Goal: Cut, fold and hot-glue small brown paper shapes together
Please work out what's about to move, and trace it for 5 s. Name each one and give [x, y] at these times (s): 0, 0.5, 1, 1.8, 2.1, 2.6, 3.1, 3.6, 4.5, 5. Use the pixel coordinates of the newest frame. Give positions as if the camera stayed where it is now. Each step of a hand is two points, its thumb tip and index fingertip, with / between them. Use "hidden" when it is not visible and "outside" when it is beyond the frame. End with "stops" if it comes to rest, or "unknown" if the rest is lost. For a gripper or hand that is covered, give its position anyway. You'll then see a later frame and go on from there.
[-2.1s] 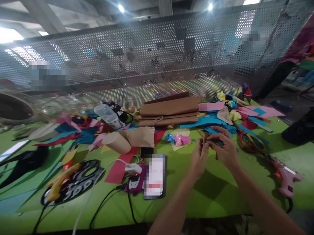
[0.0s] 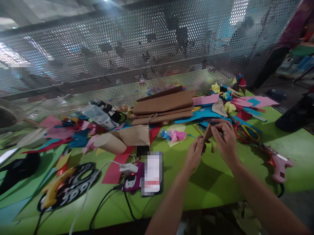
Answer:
left hand: [203, 138]/[208, 144] [203, 139]/[206, 142] [200, 136]/[207, 141] [202, 137]/[207, 138] [201, 137]/[206, 138] [196, 134]/[200, 139] [199, 136]/[203, 132] [200, 137]/[202, 132] [199, 137]/[201, 135] [202, 140]/[205, 137]
right hand: [214, 127]/[213, 131] [210, 129]/[211, 133] [208, 130]/[209, 134] [208, 131]/[208, 134] [208, 132]/[207, 132] [208, 133]/[205, 129] [209, 134]/[209, 133] [208, 135]/[208, 131] [208, 133]/[211, 128] [208, 132]/[215, 132]

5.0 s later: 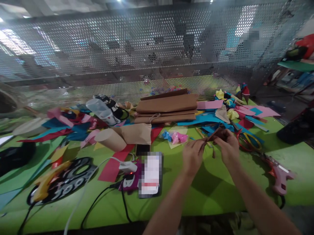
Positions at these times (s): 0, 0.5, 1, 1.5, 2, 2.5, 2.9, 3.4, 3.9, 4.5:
left hand: [205, 144]/[208, 142] [203, 142]/[205, 138] [203, 142]/[206, 137] [205, 146]/[210, 136] [202, 144]/[208, 136] stops
right hand: [212, 137]/[219, 137] [211, 137]/[213, 136] [212, 138]/[216, 138] [215, 138]/[220, 137] [220, 132]/[216, 134] [221, 132]/[213, 134] [214, 136]/[212, 138] [213, 137]/[212, 139] [210, 140]/[210, 139] [210, 140]/[210, 138]

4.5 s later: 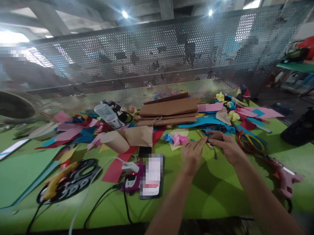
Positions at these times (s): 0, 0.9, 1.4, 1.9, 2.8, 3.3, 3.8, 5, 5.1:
small brown paper piece: [214, 136] [213, 136] [209, 142] [206, 140] [206, 141] [206, 141] [213, 133] [204, 141] [204, 140]
left hand: [202, 144]/[207, 137] [202, 142]/[205, 140] [205, 149]/[208, 139] [208, 148]/[211, 143] [211, 150]/[209, 142] [209, 146]/[208, 148] [200, 140]/[203, 147] [208, 148]/[205, 147] [209, 147]/[205, 146]
right hand: [209, 140]/[209, 139] [209, 139]/[209, 137] [206, 145]/[208, 147] [208, 144]/[209, 142] [208, 144]/[207, 145] [209, 140]/[211, 143] [219, 132]/[219, 133] [207, 141]/[208, 143] [206, 143]/[206, 144]

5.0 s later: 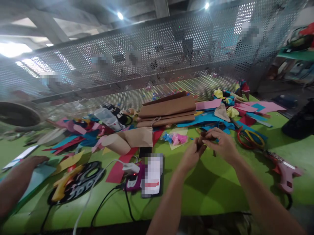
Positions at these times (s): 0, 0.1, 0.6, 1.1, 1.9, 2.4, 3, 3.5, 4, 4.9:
small brown paper piece: [202, 139] [201, 138] [198, 139] [199, 141] [209, 131] [207, 133] [206, 134] [207, 134] [207, 133] [206, 137]
left hand: [206, 146]/[203, 146] [207, 145]/[203, 145] [207, 143]/[204, 146] [209, 145]/[207, 146] [197, 138]/[199, 144] [199, 141]/[200, 142] [200, 141]/[201, 134] [200, 142]/[202, 134] [198, 142]/[202, 133] [200, 140]/[202, 145]
right hand: [204, 140]/[205, 142] [202, 142]/[203, 142] [205, 140]/[204, 136] [203, 141]/[204, 141] [215, 129]/[216, 130] [213, 131]/[214, 132] [212, 132]/[213, 135] [212, 132]/[213, 136] [212, 131]/[214, 134] [207, 135]/[205, 138]

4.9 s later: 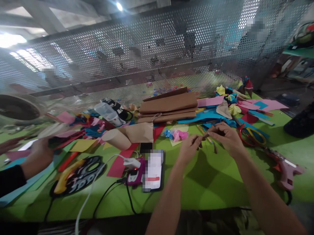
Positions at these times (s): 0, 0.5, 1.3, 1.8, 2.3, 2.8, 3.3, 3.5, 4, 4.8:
small brown paper piece: [208, 134] [206, 134] [205, 136] [204, 135] [202, 137] [202, 137] [204, 136] [207, 132] [207, 134] [206, 134]
left hand: [202, 137]/[203, 142] [205, 140]/[206, 143] [206, 140]/[204, 144] [207, 140]/[205, 140] [207, 142]/[206, 139] [209, 142]/[206, 140] [205, 140]/[206, 141] [198, 135]/[204, 140] [204, 141]/[205, 141] [205, 141]/[205, 143]
right hand: [209, 132]/[207, 135] [206, 136]/[206, 137] [209, 135]/[207, 136] [209, 136]/[208, 137] [204, 141]/[203, 142] [205, 139]/[205, 141] [209, 134]/[208, 135] [213, 130]/[212, 132] [212, 132]/[211, 134] [215, 130]/[210, 130]

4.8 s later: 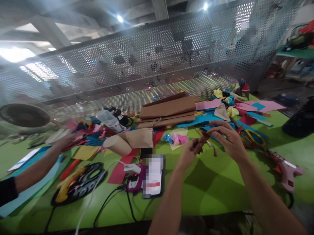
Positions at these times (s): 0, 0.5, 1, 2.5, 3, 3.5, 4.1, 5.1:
small brown paper piece: [204, 138] [203, 140] [202, 140] [207, 149] stops
pink hot glue gun: [287, 170] [287, 170] [287, 170] [287, 170] hidden hidden [235, 155] [223, 154]
right hand: [212, 133]/[208, 134] [207, 138]/[207, 139] [206, 137]/[207, 138] [249, 153]/[251, 148] unknown

